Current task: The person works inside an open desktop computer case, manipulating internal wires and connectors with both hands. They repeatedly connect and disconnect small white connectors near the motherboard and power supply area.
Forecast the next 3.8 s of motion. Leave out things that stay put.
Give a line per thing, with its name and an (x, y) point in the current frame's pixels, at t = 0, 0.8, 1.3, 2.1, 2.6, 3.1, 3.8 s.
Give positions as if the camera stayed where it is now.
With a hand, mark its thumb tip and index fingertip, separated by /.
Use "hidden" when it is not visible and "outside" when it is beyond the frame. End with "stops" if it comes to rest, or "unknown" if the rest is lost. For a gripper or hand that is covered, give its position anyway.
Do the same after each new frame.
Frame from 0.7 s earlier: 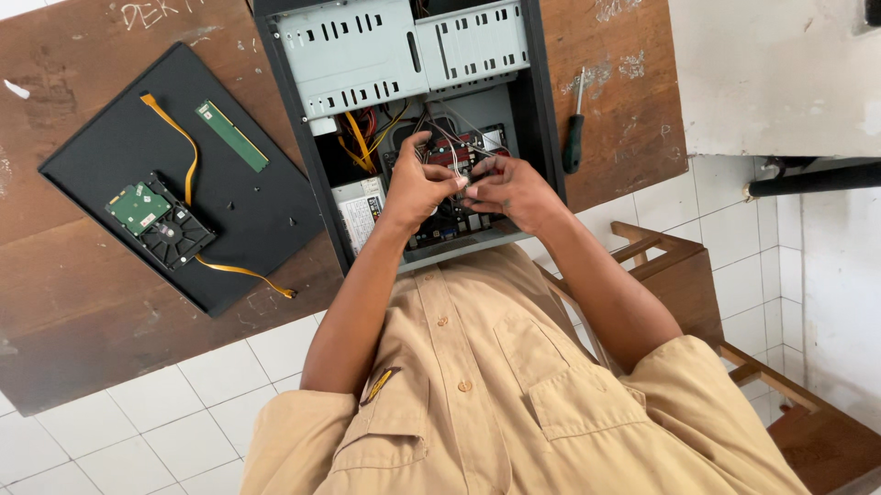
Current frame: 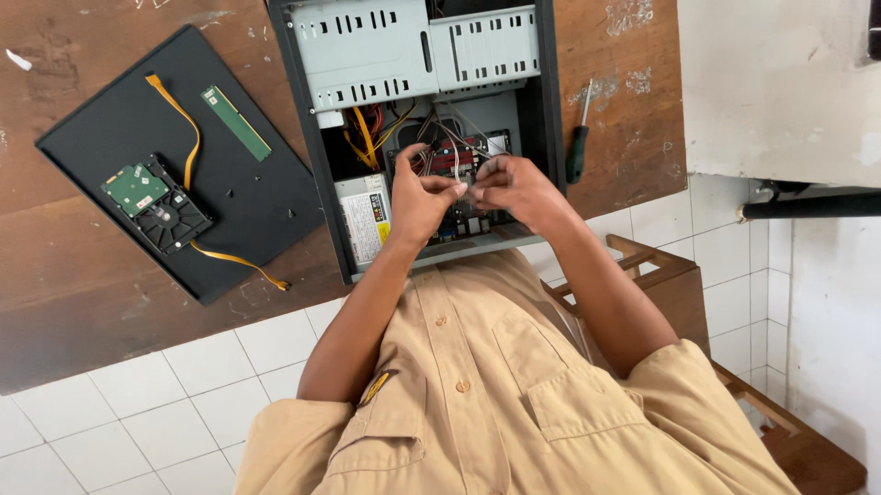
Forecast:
bundle of thin white wires with connectors: (460, 170) (466, 147) (466, 158) (484, 148) (497, 142) (496, 146) (486, 154)
left hand: (463, 186)/(422, 146) (450, 198)/(472, 141) (466, 178)/(466, 177) (473, 163)/(468, 156) (488, 190)/(500, 178) (497, 200)/(501, 184) (501, 207)/(511, 187)
right hand: (475, 193)/(480, 179) (460, 183)/(468, 190) (472, 166)/(474, 176) (484, 151)/(491, 156) (518, 148)/(523, 151) (520, 143)/(527, 147) (533, 173)/(534, 175)

